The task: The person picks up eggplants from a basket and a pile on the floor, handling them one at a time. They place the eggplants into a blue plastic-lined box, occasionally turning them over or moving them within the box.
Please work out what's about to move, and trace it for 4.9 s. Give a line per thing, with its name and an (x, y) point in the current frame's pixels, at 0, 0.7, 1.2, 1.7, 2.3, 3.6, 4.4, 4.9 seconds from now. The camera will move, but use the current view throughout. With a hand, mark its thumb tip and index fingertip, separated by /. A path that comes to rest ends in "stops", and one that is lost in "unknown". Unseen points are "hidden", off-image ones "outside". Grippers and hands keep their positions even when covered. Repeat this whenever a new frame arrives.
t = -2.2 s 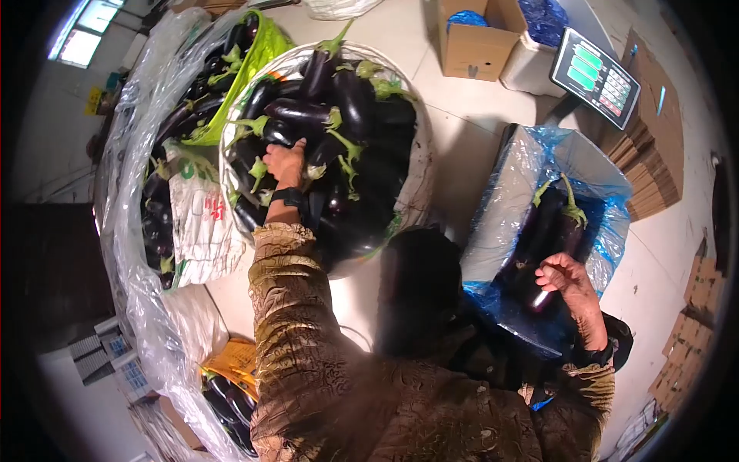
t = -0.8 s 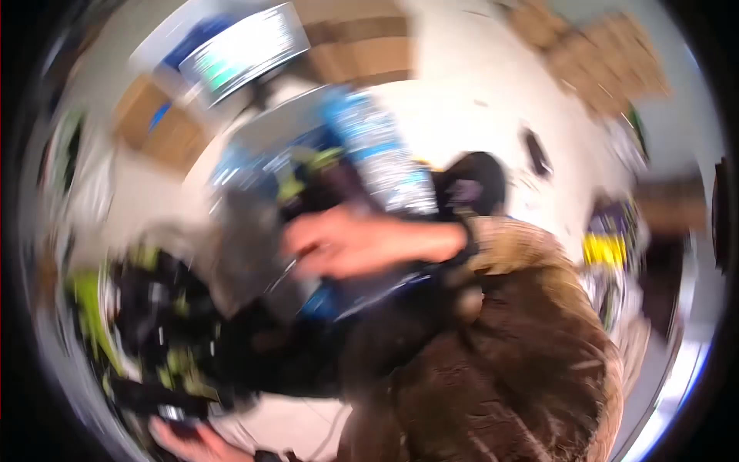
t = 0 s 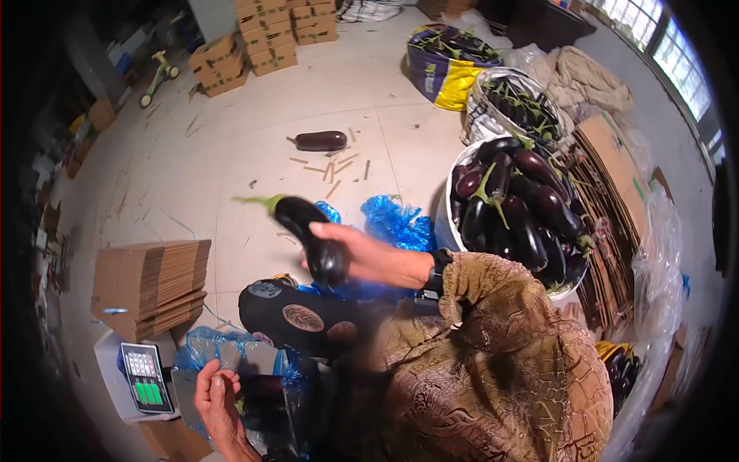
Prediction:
large thick purple eggplant: hidden hidden hidden outside outside outside outside (193, 404)
left hand: (215, 376)/(213, 363) (206, 398)/(203, 386) outside outside outside outside outside/(199, 450) (182, 405)/(180, 394)
right hand: (313, 227)/(306, 238) (381, 135)/(382, 126) (239, 402)/(239, 398) (254, 432)/(253, 427) (250, 424)/(250, 419) (249, 427)/(249, 423) (217, 444)/(217, 442) (203, 400)/(208, 393)

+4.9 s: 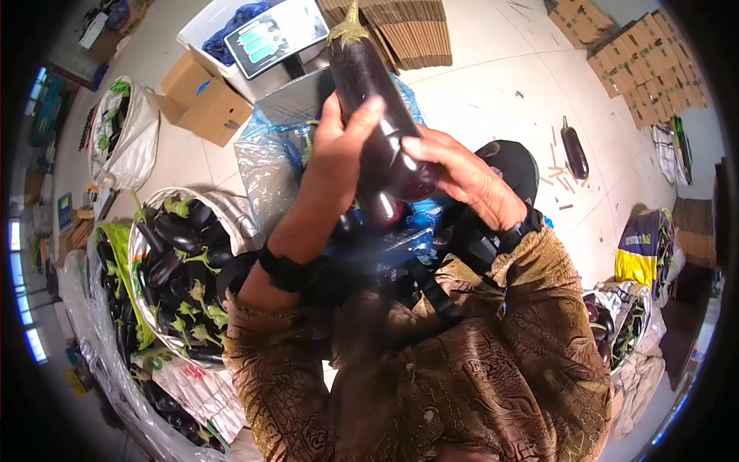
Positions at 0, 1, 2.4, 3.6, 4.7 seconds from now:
large thick purple eggplant: (379, 118) (342, 146) (329, 183) (332, 199) (324, 169)
left hand: (367, 100)/(372, 91) (332, 102)/(341, 96) (330, 212)/(341, 166) (323, 162)/(297, 144) (278, 164)/(281, 146)
right hand: (408, 139)/(385, 132) (353, 165)/(343, 148) (379, 213)/(374, 216) (339, 193)/(330, 150) (379, 119)/(374, 104)

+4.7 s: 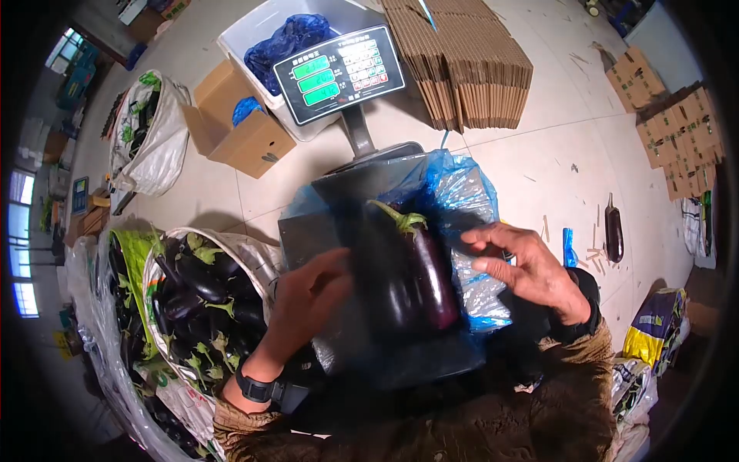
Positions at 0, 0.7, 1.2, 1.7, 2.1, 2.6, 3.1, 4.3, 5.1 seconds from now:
large thick purple eggplant: (391, 280) (391, 280) (385, 298) (383, 302) (381, 305) (376, 295) stops
glossy black eggplant with long green stem: hidden hidden hidden hidden hidden hidden (240, 383) (333, 286) (380, 259)
left hand: (342, 284)/(345, 255) (312, 247)/(314, 227) (399, 292)/(403, 271) (393, 292)/(389, 277) (390, 298)/(390, 276) (230, 349)/(224, 333) (221, 359)/(221, 361) (313, 356)/(316, 322) (416, 365)/(424, 337)
right hand: (476, 268)/(470, 239) (463, 269)/(458, 239) (413, 267)/(400, 245) (415, 259)/(400, 242) (422, 291)/(411, 270) (399, 306)/(393, 278) (386, 293)/(374, 267) (406, 314)/(399, 297) (437, 331)/(420, 321)

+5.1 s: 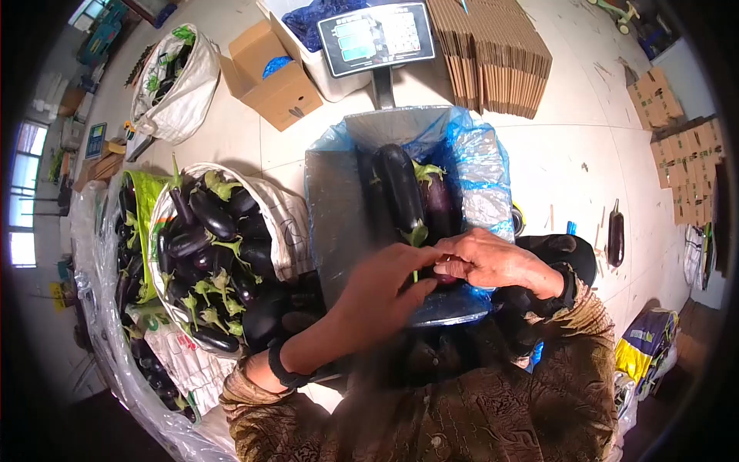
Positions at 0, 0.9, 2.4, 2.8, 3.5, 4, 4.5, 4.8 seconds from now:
large thick purple eggplant: (381, 222) (381, 222) (381, 222) (399, 242) (285, 287) (177, 290) (225, 302) (224, 311)
glossy black eggplant with long green stem: (400, 191) (396, 180) (265, 206) (252, 283) (253, 301) stops
left hand: (427, 285)/(437, 256) (413, 293)/(428, 248) (265, 250)/(238, 193) (260, 301)/(233, 277) (329, 344)/(246, 268) (196, 317)/(158, 303) (228, 313)/(204, 302) (229, 299)/(225, 287)
right hand: (446, 267)/(430, 256) (456, 229)/(449, 210) (378, 179)/(377, 159) (376, 210)/(387, 168) (311, 213)/(317, 68) (294, 214)/(286, 202) (345, 237)/(340, 230) (347, 247)/(341, 242)

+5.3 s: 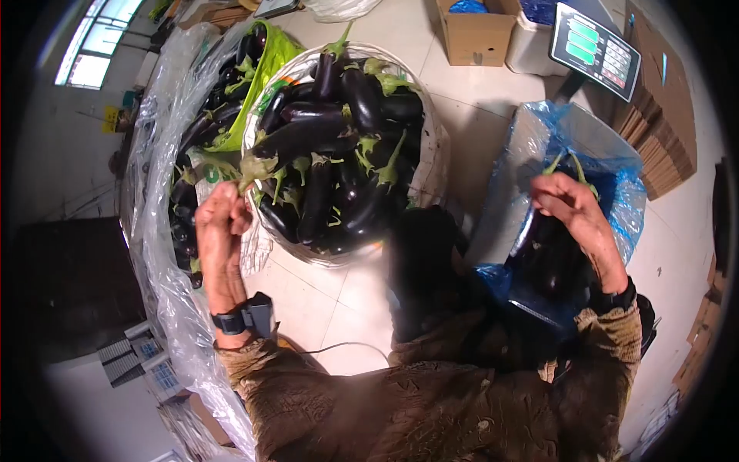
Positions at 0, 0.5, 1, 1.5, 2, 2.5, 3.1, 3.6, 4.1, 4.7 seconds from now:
glossy black eggplant with long green stem: (366, 208) hidden hidden hidden hidden hidden (366, 199) (360, 174) (602, 233) (530, 234)
long curved eggplant with blemish: (303, 139) (465, 156) (587, 194) (619, 299) hidden hidden hidden hidden hidden hidden
left hand: (229, 187)/(238, 187) (315, 113)/(336, 117) (521, 122)/(527, 138) (647, 150)/(640, 131) (587, 191)/(588, 186) (467, 136)/(473, 119) (358, 217)/(346, 190) (350, 177)/(350, 140) (597, 228)/(598, 190) (348, 173)/(351, 164)
right hand: (543, 200)/(534, 191) (578, 172)/(534, 160) (666, 247)/(642, 218) (629, 370)/(628, 350) unknown

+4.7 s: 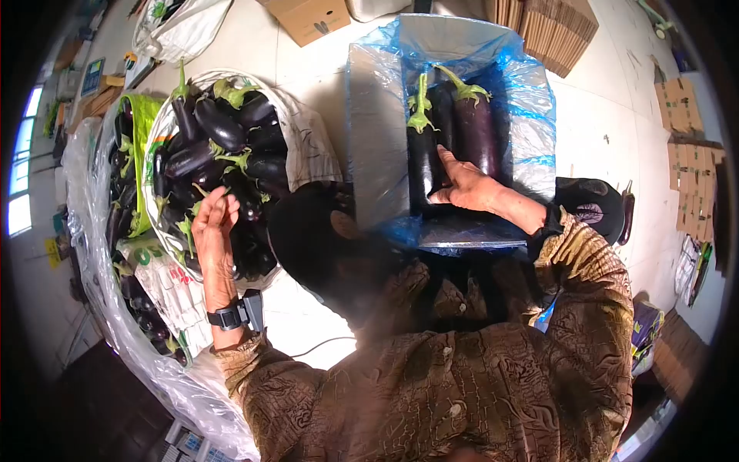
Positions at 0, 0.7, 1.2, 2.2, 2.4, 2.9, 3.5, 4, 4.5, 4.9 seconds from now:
dark oblong eggplant: hidden hidden (187, 202) (328, 114) (443, 94) (443, 109) (444, 95) stops
left hand: (219, 200)/(222, 190) (211, 246)/(200, 238) (213, 213)/(195, 203) (260, 261)/(286, 230) (398, 192)/(416, 170) (442, 184)/(431, 176) (463, 155)/(455, 111) (469, 157)/(462, 107) (467, 159)/(463, 113) (467, 165)/(466, 122)
right hand: (432, 200)/(443, 150) (445, 200)/(444, 151) (445, 208)/(442, 158) (443, 212)/(444, 161) (443, 212)/(442, 159) (451, 208)/(447, 189) (482, 112)/(484, 100) (462, 89)/(465, 76) (466, 90)/(464, 77) (464, 93)/(463, 86)

